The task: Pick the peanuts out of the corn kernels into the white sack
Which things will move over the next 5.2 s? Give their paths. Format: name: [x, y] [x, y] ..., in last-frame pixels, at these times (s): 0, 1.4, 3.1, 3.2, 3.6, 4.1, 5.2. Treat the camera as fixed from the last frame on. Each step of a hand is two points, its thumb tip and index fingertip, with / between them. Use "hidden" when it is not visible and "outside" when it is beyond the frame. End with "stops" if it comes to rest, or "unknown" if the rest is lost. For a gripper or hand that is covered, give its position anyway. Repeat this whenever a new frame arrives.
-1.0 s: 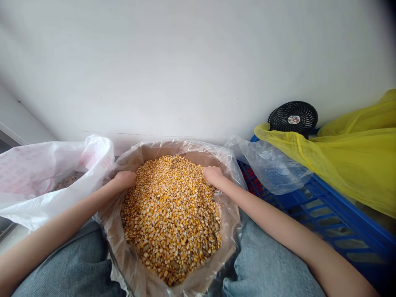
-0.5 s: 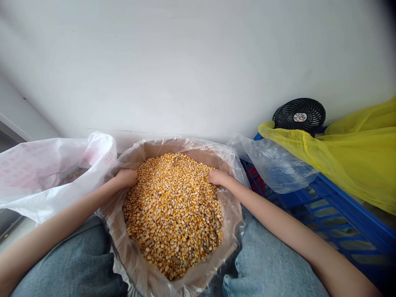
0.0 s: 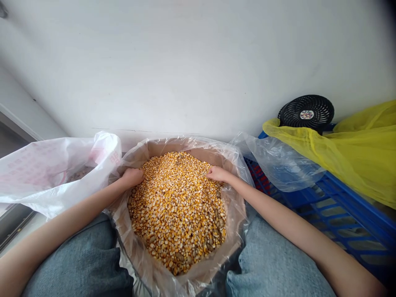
handful of peanuts: hidden hidden hidden hidden hidden [215, 172] [222, 162]
left hand: [145, 176]/[142, 179] [140, 180]/[140, 184] [141, 173]/[141, 175] [143, 173]/[142, 174] [146, 175]/[142, 176] [147, 164]/[143, 170] [145, 160]/[147, 166]
right hand: [207, 177]/[210, 179] [215, 198]/[218, 194] unknown

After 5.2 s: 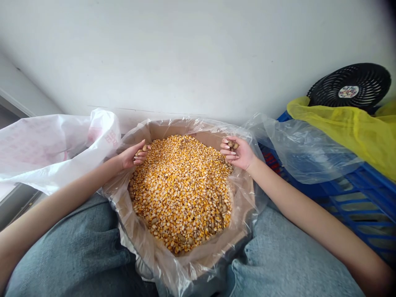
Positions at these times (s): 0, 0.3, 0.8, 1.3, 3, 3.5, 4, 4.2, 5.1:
handful of peanuts: [232, 146] [231, 147] [224, 155] hidden hidden hidden [222, 174] [219, 165] [219, 163]
right hand: [227, 139]/[229, 144] [227, 137]/[227, 144] [216, 149]/[217, 153] [213, 178]/[219, 178] [220, 195]/[227, 193] [215, 202]/[212, 199] [208, 171]/[216, 178] [210, 157]/[213, 165] [210, 152]/[214, 161]

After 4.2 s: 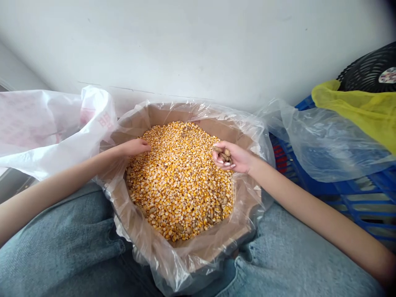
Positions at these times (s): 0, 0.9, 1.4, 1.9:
handful of peanuts: [225, 156] [225, 154] [226, 150] [232, 146]
small handful of peanuts: hidden [139, 142] [145, 143] [150, 144]
left hand: [152, 148]/[148, 153] [150, 132]/[148, 140] [155, 149]/[156, 147] [157, 148]/[153, 148]
right hand: [215, 147]/[218, 156] [216, 142]/[220, 151] [218, 139]/[221, 145] [228, 140]/[223, 137]

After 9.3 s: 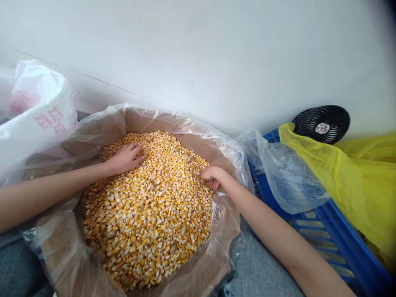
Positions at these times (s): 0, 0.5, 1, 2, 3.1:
left hand: [145, 157]/[145, 152] [145, 158]/[145, 152] [145, 158]/[145, 152] [145, 158]/[145, 153] [123, 154]/[123, 154]

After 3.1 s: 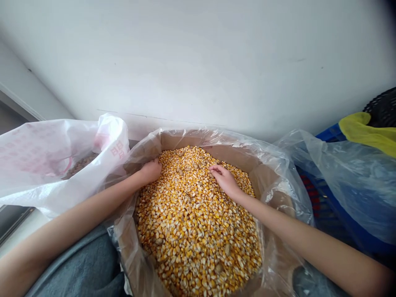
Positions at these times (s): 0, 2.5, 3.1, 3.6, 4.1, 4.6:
left hand: [161, 169]/[160, 169] [176, 163]/[179, 163] [150, 199]/[148, 205] [158, 200]/[158, 206] [174, 178]/[180, 186] [189, 158]/[186, 152]

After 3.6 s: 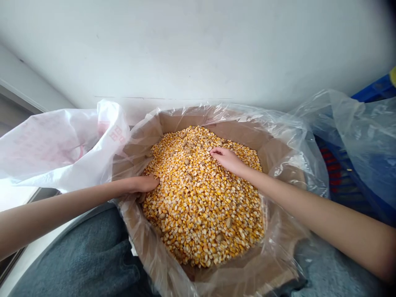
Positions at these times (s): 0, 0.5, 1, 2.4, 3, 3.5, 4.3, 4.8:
left hand: [161, 180]/[162, 185] [175, 159]/[181, 166] [189, 137]/[186, 132] [184, 154]/[182, 151] [183, 159]/[180, 162] [184, 151]/[174, 158] [183, 161]/[186, 157] [184, 165]/[186, 161]
right hand: [213, 155]/[209, 156] [213, 155]/[210, 156] [217, 151]/[211, 150] [208, 159]/[199, 162] [196, 171]/[195, 166] [202, 167]/[199, 163] [192, 180]/[192, 169] [195, 177]/[195, 170]

